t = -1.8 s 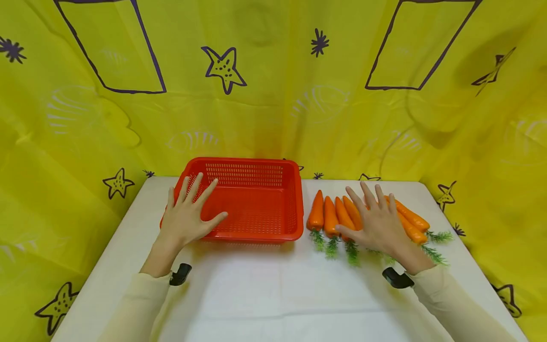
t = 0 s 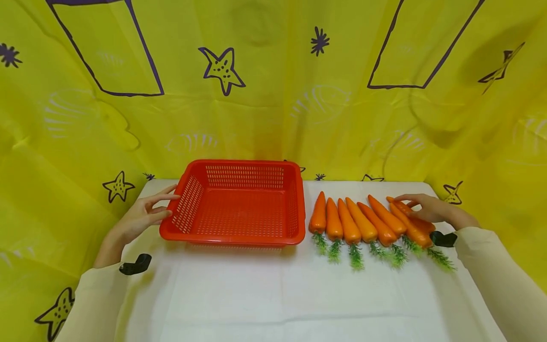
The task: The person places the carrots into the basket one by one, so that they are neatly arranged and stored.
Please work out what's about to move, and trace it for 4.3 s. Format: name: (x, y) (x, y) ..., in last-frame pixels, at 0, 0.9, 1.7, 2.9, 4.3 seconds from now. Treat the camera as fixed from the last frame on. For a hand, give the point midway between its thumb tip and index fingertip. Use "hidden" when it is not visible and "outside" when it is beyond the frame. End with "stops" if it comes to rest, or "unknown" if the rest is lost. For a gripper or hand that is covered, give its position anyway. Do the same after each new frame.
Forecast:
orange toy carrot with green leaves: (418, 219) (418, 219) (416, 196) (295, 174) (206, 205)
right hand: (406, 209) (411, 213) (416, 188) (293, 163) (203, 197)

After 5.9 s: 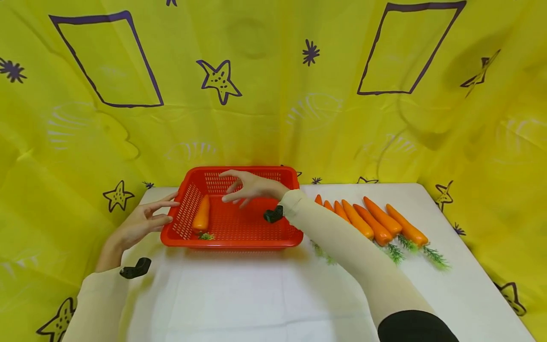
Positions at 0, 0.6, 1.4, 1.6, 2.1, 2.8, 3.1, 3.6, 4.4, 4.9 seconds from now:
orange toy carrot with green leaves: (408, 227) (408, 227) (408, 227) (408, 227) (408, 227) (408, 228) (407, 228) (407, 229) (411, 218) (407, 191)
right hand: (225, 189) (284, 179) (385, 193) (395, 196) (409, 209) (406, 220) (404, 222) (404, 222) (407, 212) (409, 184)

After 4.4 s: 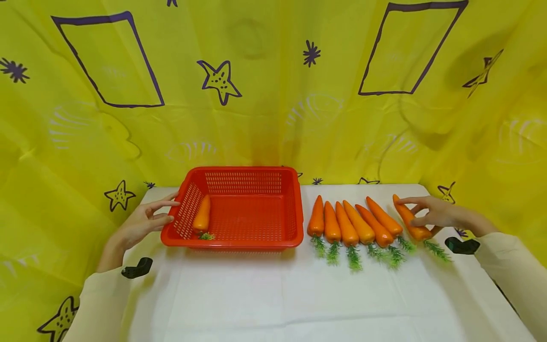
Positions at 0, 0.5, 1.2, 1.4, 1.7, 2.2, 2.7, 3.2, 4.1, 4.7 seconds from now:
orange toy carrot with green leaves: (412, 219) (408, 192) (369, 177) (350, 174) (315, 174) (260, 183) (226, 195) (219, 206) (215, 215) (215, 215)
right hand: (408, 213) (410, 185) (370, 170) (349, 166) (313, 164) (257, 173) (224, 186) (216, 199) (212, 206) (216, 207)

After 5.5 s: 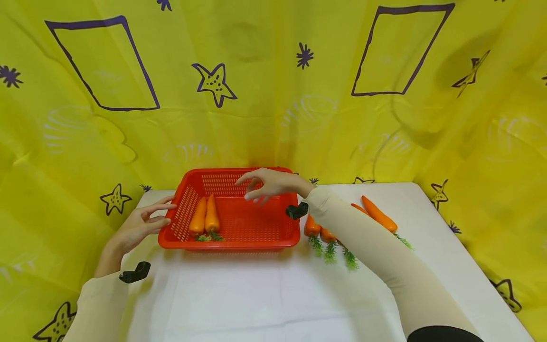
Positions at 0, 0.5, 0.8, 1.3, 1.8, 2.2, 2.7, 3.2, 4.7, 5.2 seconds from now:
orange toy carrot with green leaves: (379, 215) (379, 215) (379, 215) (379, 215) (379, 215) (379, 215) (379, 215) (377, 214) (385, 200) (377, 194)
right hand: (244, 192) (296, 177) (330, 174) (367, 185) (381, 191) (384, 198) (380, 211) (378, 212) (385, 199) (376, 192)

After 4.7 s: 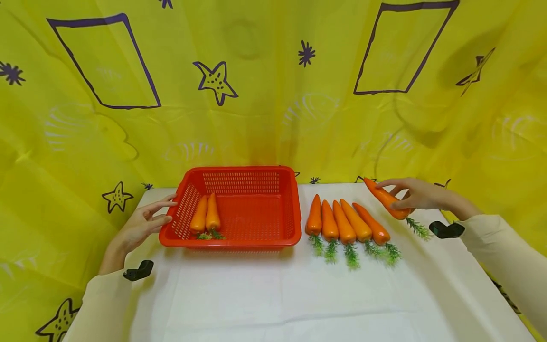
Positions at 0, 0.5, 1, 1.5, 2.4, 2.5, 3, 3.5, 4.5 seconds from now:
orange toy carrot with green leaves: (387, 199) (378, 193) (333, 186) (289, 182) (232, 202) (230, 204) (226, 209) stops
right hand: (387, 198) (377, 191) (334, 184) (289, 180) (230, 200) (228, 202) (225, 208) (222, 210) (237, 202)

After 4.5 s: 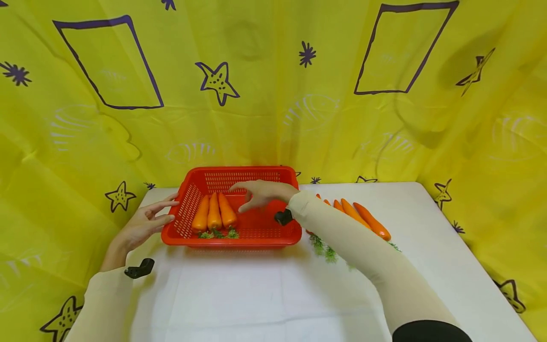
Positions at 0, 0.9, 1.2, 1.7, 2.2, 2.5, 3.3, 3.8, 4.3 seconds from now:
right hand: (238, 202) (330, 194) (371, 197) (398, 201) (386, 199) (378, 203) (370, 216) stops

